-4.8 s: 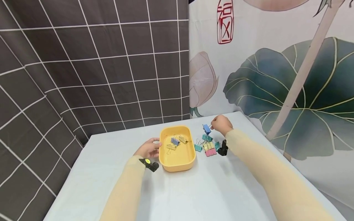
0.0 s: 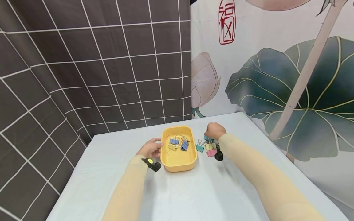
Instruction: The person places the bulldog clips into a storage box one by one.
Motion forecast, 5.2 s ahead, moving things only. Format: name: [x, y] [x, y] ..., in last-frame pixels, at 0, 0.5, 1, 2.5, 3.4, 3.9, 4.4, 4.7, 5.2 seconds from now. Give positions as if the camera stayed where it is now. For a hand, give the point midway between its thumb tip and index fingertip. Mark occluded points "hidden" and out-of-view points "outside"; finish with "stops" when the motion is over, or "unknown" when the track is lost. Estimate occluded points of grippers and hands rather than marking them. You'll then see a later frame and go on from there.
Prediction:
teal bulldog clip: [209, 139] [206, 137] [206, 132] [192, 129] [181, 131] [176, 133] [174, 134] [174, 145] [174, 145]
right hand: [210, 136] [211, 132] [212, 127] [197, 124] [187, 125] [181, 127] [179, 129] [177, 128] [184, 125]

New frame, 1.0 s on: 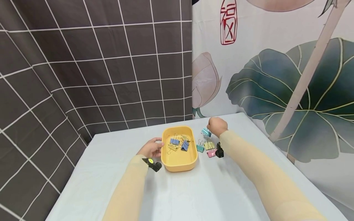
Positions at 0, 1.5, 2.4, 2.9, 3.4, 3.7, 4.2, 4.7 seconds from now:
teal bulldog clip: [206, 133] [192, 129] [182, 131] [177, 133] [175, 134] [175, 145] stops
right hand: [212, 127] [198, 124] [188, 125] [182, 127] [180, 129] [178, 128] [185, 125] [195, 123]

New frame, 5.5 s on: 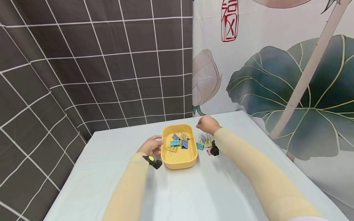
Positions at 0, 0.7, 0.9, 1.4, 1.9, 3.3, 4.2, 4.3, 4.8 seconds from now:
teal bulldog clip: [200, 146] [200, 146] [200, 146] [200, 146] [200, 143] [196, 132] [188, 137] [188, 138] [188, 141]
right hand: [200, 127] [199, 136] [200, 138] [201, 140] [202, 136] [198, 125] [190, 131] [191, 132] [190, 135]

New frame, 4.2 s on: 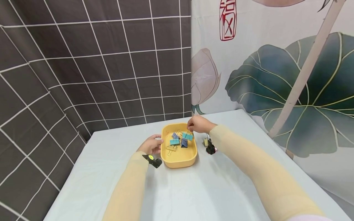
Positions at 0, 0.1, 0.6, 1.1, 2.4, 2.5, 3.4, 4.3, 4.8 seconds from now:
teal bulldog clip: [188, 136] [188, 137] [188, 140] [188, 141] [188, 145] stops
yellow bulldog clip: [206, 142] [206, 142] [206, 142] [206, 142] [206, 142] [206, 142] [210, 141] [204, 135] [201, 130]
right hand: [190, 130] [190, 130] [190, 134] [189, 134] [207, 129] [207, 130] [209, 134] [205, 126] [201, 122]

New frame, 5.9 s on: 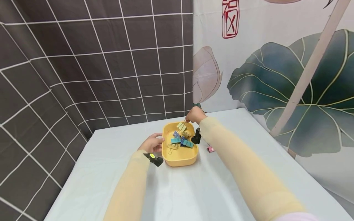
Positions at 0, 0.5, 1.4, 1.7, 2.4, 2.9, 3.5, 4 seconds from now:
yellow bulldog clip: [181, 126] [177, 126] [170, 127] [169, 137] stops
right hand: [189, 120] [185, 121] [176, 120] [176, 118] [202, 116] [219, 121] [230, 131] [229, 138]

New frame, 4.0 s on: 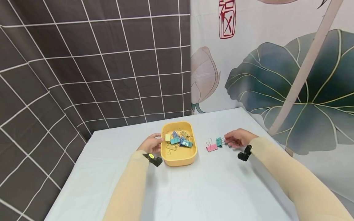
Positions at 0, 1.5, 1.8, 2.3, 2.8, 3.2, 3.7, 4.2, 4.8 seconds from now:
teal bulldog clip: [219, 142] [213, 131] [206, 130] [197, 127] [189, 128] [182, 128] [182, 130] [186, 136] [186, 136]
right hand: [227, 138] [222, 128] [215, 126] [206, 123] [196, 124] [189, 124] [186, 124] [189, 122] [202, 125]

